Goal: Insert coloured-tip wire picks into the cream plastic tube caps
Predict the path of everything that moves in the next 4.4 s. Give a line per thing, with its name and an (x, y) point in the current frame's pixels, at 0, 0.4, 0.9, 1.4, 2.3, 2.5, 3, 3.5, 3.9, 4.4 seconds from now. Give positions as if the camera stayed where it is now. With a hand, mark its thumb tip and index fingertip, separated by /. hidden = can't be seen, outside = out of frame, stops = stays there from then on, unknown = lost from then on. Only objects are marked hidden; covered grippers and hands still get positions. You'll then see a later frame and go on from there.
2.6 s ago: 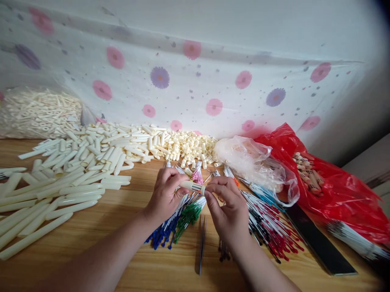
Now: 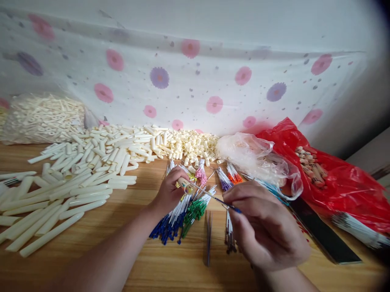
cream slotted plastic tube: (185, 186) (185, 187) (185, 186) (187, 187) (191, 180) (191, 179) (193, 179) (192, 177) (180, 172) (198, 190)
blue-tipped pick: (216, 199) (208, 197) (206, 193) (208, 193) (196, 182) (196, 179) (197, 180) (195, 179) hidden hidden
left hand: (195, 184)/(188, 187) (196, 184)/(190, 189) (195, 183)/(190, 188) (196, 185)/(191, 189) (189, 183)/(188, 177) (189, 182)/(187, 175) (189, 184)/(185, 172) (189, 183)/(183, 173) (189, 175)/(183, 177) (198, 200)/(196, 201)
right hand: (231, 215)/(233, 211) (223, 209)/(219, 209) (217, 204)/(215, 202) (218, 202)/(217, 201) (206, 183)/(202, 185) (206, 181)/(202, 184) (203, 179)/(203, 182) (205, 179)/(202, 185) (207, 207)/(203, 211) (208, 207)/(208, 212)

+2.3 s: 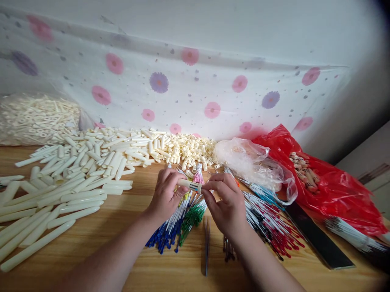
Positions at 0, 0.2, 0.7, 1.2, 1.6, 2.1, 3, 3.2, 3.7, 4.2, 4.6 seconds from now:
cream slotted plastic tube: (190, 186) (190, 184) (191, 184) (191, 183) (178, 177) (196, 195) (204, 202) (206, 203) (206, 201) (206, 200) (204, 199)
left hand: (188, 188)/(187, 182) (189, 188)/(185, 180) (188, 189)/(183, 177) (188, 189)/(182, 178) (187, 180)/(181, 182) (196, 205)/(194, 207) (203, 208)/(201, 212) (202, 210)/(200, 213) (201, 210)/(201, 209) (202, 208)/(201, 210) (201, 208)/(200, 213)
right hand: (205, 189)/(202, 191) (205, 186)/(202, 189) (202, 185)/(202, 188) (204, 184)/(202, 191) (205, 213)/(202, 217) (206, 213)/(206, 218) (209, 208)/(207, 211) (208, 206)/(206, 207) (206, 206)/(205, 207) (206, 210)/(200, 208) (212, 230)/(208, 235)

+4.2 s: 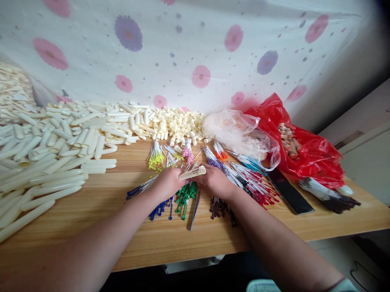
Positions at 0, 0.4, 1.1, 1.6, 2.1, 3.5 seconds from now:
cream slotted plastic tube: (194, 173) (191, 171) (171, 160) (174, 164) (181, 170) (189, 165)
green-tipped pick: hidden hidden (187, 168) (212, 166) (216, 171) (196, 165)
left hand: (189, 180)/(189, 182) (189, 180)/(187, 184) (190, 171)/(187, 177) (189, 170)/(185, 172) (190, 169)/(188, 166) (186, 167)/(185, 162)
right hand: (193, 181)/(188, 180) (196, 197)/(192, 202) (190, 168)/(188, 162) (221, 164)/(221, 164) (230, 182)/(231, 177) (206, 166)/(203, 164)

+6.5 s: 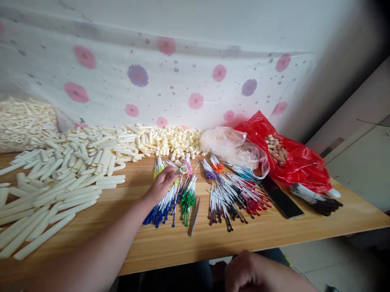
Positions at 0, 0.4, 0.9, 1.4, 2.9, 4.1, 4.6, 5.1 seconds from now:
cream slotted plastic tube: (182, 170) (182, 178) (191, 187) (194, 194) (198, 197) (198, 198) (200, 199) (188, 180)
metal tweezers: (194, 217) (194, 231) (255, 181) (234, 195) (234, 196) (239, 195) (235, 195) (221, 219)
left hand: (176, 174)/(180, 175) (176, 178)/(182, 184) (185, 187)/(191, 194) (189, 191)/(192, 203) (190, 191)/(192, 209) (191, 192)/(189, 209) (192, 192)/(190, 209) (189, 191)/(186, 196)
right hand: (227, 270)/(218, 266) (194, 225)/(198, 227) (237, 190)/(242, 180) (217, 200)/(218, 194) (220, 200)/(220, 200) (224, 201)/(225, 199) (223, 201)/(222, 199) (215, 210)/(209, 211)

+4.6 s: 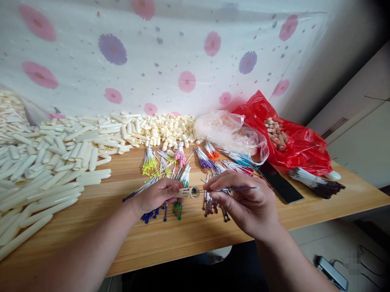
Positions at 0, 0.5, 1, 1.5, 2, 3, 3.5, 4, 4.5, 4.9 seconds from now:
cream slotted plastic tube: (190, 192) (176, 172) (169, 185) (170, 182) (158, 165) (174, 178) (179, 186) (182, 184) (185, 184) (185, 190)
metal tweezers: (229, 190) (214, 215) (188, 210) stops
dark brown-tipped pick: hidden hidden hidden (225, 190) (187, 183) (206, 180) (195, 198) (196, 189) (203, 190) (194, 195)
left hand: (180, 186)/(180, 204) (176, 186)/(175, 190) (184, 185)/(173, 188) (184, 183)/(178, 189) (182, 173)/(181, 177) (190, 188)/(187, 193) (187, 189)/(189, 185) (181, 190)/(189, 179) (178, 186)/(186, 178) (180, 190)/(190, 186)
right hand: (214, 196)/(212, 195) (208, 205)/(200, 206) (220, 188)/(219, 191) (220, 185)/(220, 191) (196, 196)/(196, 193) (222, 193)/(216, 189) (227, 214)/(215, 211) (209, 199)/(202, 195) (220, 199)/(219, 195) (202, 205)/(197, 203)

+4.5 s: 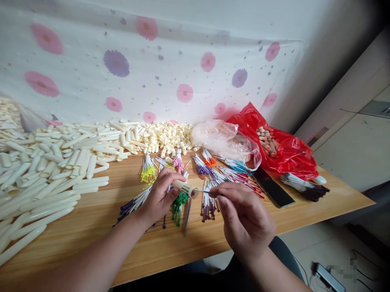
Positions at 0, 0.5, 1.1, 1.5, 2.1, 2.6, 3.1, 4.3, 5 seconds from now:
cream slotted plastic tube: (186, 189) (186, 194) (188, 190) (187, 189) (179, 188) (174, 187) (174, 186) (178, 186) (161, 178)
dark brown-tipped pick: (204, 192) (197, 197) (193, 191) (191, 189) hidden hidden hidden hidden hidden
left hand: (180, 191)/(186, 183) (182, 194)/(190, 191) (184, 193)/(184, 183) (182, 190)/(182, 182) (185, 184)/(180, 189) (184, 185)/(178, 190) (185, 184)/(179, 189) (187, 185)/(181, 190) (186, 182)/(186, 184)
right hand: (219, 201)/(218, 196) (204, 206)/(200, 203) (205, 196)/(200, 196) (211, 195)/(204, 191) (230, 203)/(229, 205) (215, 210)/(209, 215) (248, 194)/(246, 192) (251, 185)/(249, 188) (194, 195)/(194, 196)

